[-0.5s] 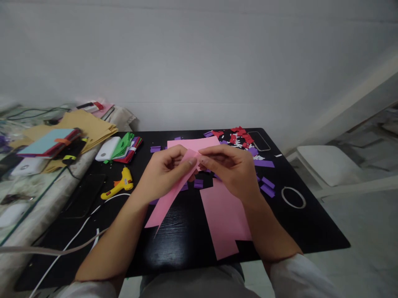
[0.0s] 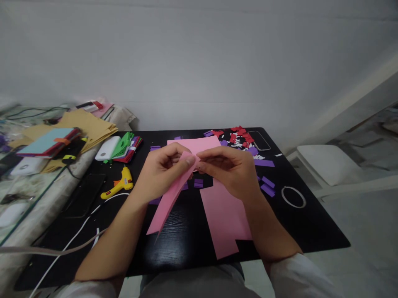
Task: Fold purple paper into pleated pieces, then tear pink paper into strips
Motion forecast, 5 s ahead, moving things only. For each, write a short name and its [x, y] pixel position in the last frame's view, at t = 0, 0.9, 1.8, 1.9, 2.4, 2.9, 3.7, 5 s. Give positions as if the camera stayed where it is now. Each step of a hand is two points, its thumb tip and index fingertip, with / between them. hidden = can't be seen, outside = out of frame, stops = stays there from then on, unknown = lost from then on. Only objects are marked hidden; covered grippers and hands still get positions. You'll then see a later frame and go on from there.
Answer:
long pink paper strip: [172, 196] [171, 197] [171, 199] [172, 199] [174, 196] [176, 202] [176, 191] [200, 172]
left hand: [196, 157]/[193, 163] [199, 164]/[193, 168] [197, 166]/[192, 168] [197, 166]/[193, 168] [196, 162]/[192, 165] [194, 158]/[193, 165] [201, 160]/[197, 165] [193, 154]/[187, 153]
right hand: [196, 167]/[198, 157] [196, 168]/[200, 161] [196, 169]/[199, 164] [196, 169]/[199, 165] [196, 167]/[198, 163] [197, 161]/[199, 163] [199, 155]/[202, 159] [190, 163]/[195, 168]

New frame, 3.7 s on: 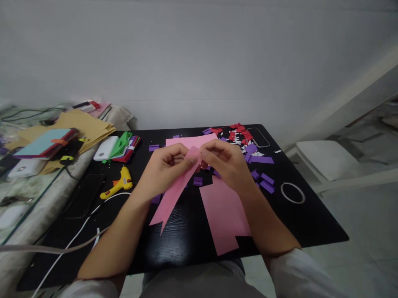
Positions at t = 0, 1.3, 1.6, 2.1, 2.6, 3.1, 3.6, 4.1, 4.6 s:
long pink paper strip: [175, 190] [198, 169] [201, 172] [204, 173] [206, 183] [206, 185] [211, 187] stops
left hand: [199, 158]/[195, 163] [191, 152]/[185, 151] [194, 153]/[185, 147] [193, 153]/[186, 145] [202, 162]/[193, 146] [200, 160]/[197, 148] [194, 158]/[195, 154] [193, 160]/[194, 158] [189, 156]/[193, 153]
right hand: [197, 152]/[200, 157] [188, 161]/[193, 166] [188, 158]/[204, 168] [187, 162]/[202, 167] [192, 154]/[195, 159] [197, 149]/[198, 155] [196, 154]/[196, 161] [193, 157]/[195, 163] [194, 155]/[195, 159]

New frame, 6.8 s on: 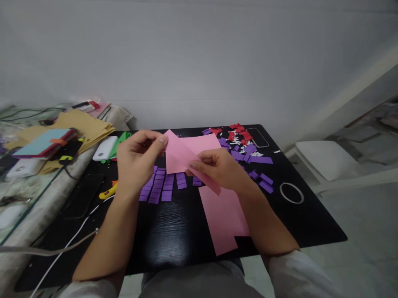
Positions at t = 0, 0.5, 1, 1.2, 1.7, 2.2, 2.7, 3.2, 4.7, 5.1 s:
long pink paper strip: [192, 162] [187, 154] [186, 154] [173, 145] [171, 144] [184, 156] [200, 172] [167, 150] [182, 175] [191, 156]
left hand: [166, 137]/[165, 142] [180, 146]/[175, 155] [188, 152]/[185, 158] [174, 143]/[172, 149] [172, 143]/[171, 149] [162, 135]/[161, 142] [181, 145]/[180, 150] [136, 124]/[131, 130] [190, 153]/[185, 154] [198, 156]/[191, 155]
right hand: [186, 164]/[189, 170] [187, 160]/[190, 168] [187, 160]/[189, 166] [189, 160]/[192, 168] [196, 165]/[194, 158] [184, 164]/[190, 173] [184, 163]/[186, 169] [198, 178]/[204, 181] [193, 149]/[197, 149] [194, 152]/[196, 148]

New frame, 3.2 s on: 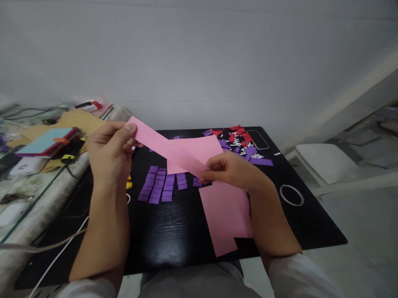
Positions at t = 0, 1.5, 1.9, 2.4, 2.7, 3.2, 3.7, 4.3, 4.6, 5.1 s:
long pink paper strip: [169, 151] [184, 175] [193, 157] [177, 186] [174, 185] [172, 185] [171, 184] [169, 189] stops
left hand: [139, 124]/[135, 131] [192, 154]/[187, 155] [199, 157]/[192, 155] [199, 155]/[195, 157] [196, 155]/[193, 159] [196, 155]/[192, 160] [192, 155]/[190, 160] [194, 158]/[192, 161] stops
right hand: [199, 179]/[204, 182] [195, 150]/[198, 150] [195, 152]/[198, 149] [198, 152]/[197, 153] [197, 155]/[197, 152] [196, 158]/[198, 155] [196, 163]/[197, 155] [197, 160]/[195, 158] stops

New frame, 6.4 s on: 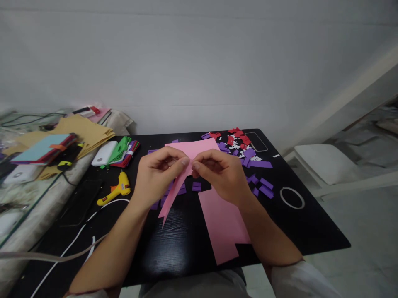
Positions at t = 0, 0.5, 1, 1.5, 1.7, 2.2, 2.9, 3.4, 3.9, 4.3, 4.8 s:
long pink paper strip: [175, 190] [172, 189] [174, 188] [174, 191] [176, 187] [183, 178] [187, 173] [189, 171] [190, 169] [191, 167] [196, 161]
left hand: [187, 158]/[186, 162] [193, 160]/[190, 164] [196, 165]/[194, 167] [195, 167]/[195, 168] [195, 167]/[193, 169] [194, 167]/[193, 169] [194, 166]/[192, 169] [195, 166]/[192, 169] [194, 166]/[194, 168] [192, 165]/[192, 169] [191, 164]/[189, 167]
right hand: [191, 166]/[193, 166] [195, 159]/[198, 161] [198, 155]/[200, 159] [193, 161]/[196, 164] [196, 157]/[199, 162] [192, 162]/[196, 165] [193, 164]/[198, 167] [196, 162]/[199, 163] [194, 160]/[198, 163] [205, 154]/[208, 156] [205, 150]/[206, 148]

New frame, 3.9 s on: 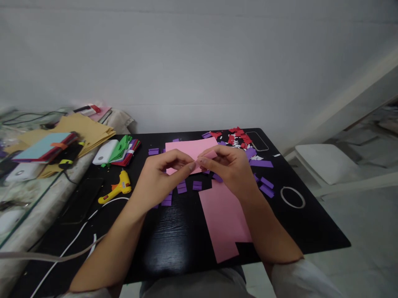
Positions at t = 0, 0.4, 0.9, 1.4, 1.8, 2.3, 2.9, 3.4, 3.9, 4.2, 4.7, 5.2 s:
long pink paper strip: [192, 168] [193, 166] [197, 160] [197, 157] [206, 152] [211, 150] [213, 150] [190, 147] [188, 164] [200, 177] [201, 186] [203, 191]
left hand: [195, 164]/[195, 166] [193, 164]/[193, 167] [193, 163]/[191, 165] [195, 163]/[193, 164] [193, 163]/[191, 164] [193, 162]/[191, 164] [194, 162]/[192, 162] [164, 148]/[157, 140] [190, 166]/[184, 150] [185, 156]/[181, 156] [193, 165]/[191, 166] [193, 166]/[190, 169]
right hand: [195, 159]/[199, 162] [206, 152]/[209, 155] [207, 149]/[208, 147] [194, 156]/[196, 159] [198, 154]/[201, 154] [194, 156]/[195, 158] [196, 156]/[197, 157] [220, 140]/[222, 141] [187, 171]/[181, 171] [186, 168]/[184, 171] [191, 160]/[191, 161] [194, 156]/[195, 161]

